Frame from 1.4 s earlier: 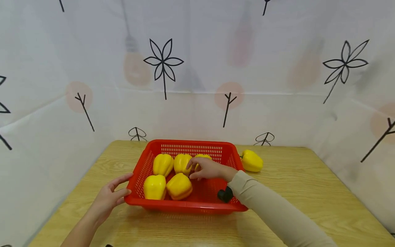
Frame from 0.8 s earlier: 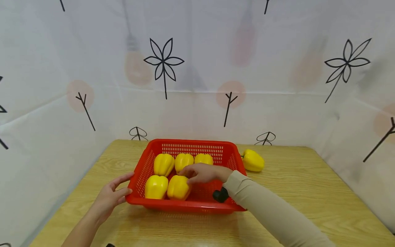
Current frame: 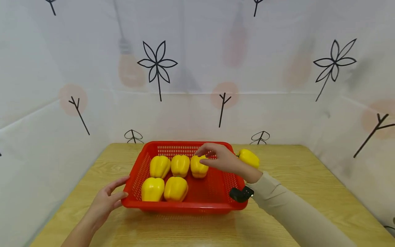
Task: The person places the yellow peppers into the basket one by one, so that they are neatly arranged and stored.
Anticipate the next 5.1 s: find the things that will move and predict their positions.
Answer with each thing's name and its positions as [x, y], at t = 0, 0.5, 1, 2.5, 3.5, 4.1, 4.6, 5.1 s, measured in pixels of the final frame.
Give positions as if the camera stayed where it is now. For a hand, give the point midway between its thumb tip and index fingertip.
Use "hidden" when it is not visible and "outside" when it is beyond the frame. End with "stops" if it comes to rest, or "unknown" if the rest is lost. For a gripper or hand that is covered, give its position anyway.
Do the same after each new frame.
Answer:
yellow bell pepper: [249, 158] [249, 158] [249, 158] [248, 160] [249, 171] [252, 161] [247, 157] [236, 158]
right hand: [203, 160] [221, 161] [238, 163] [252, 157] [251, 165] [256, 155] [253, 150] [240, 151]

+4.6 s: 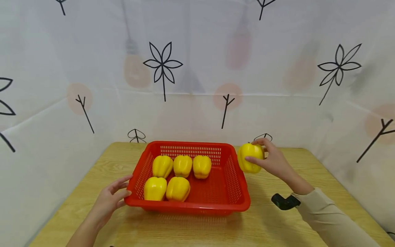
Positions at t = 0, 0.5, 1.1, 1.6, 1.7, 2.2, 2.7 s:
yellow bell pepper: [251, 158] [239, 159] [219, 162] [208, 172] [206, 175] [203, 187] [203, 188]
right hand: [256, 152] [243, 152] [222, 156] [210, 166] [207, 169] [205, 183] [210, 175]

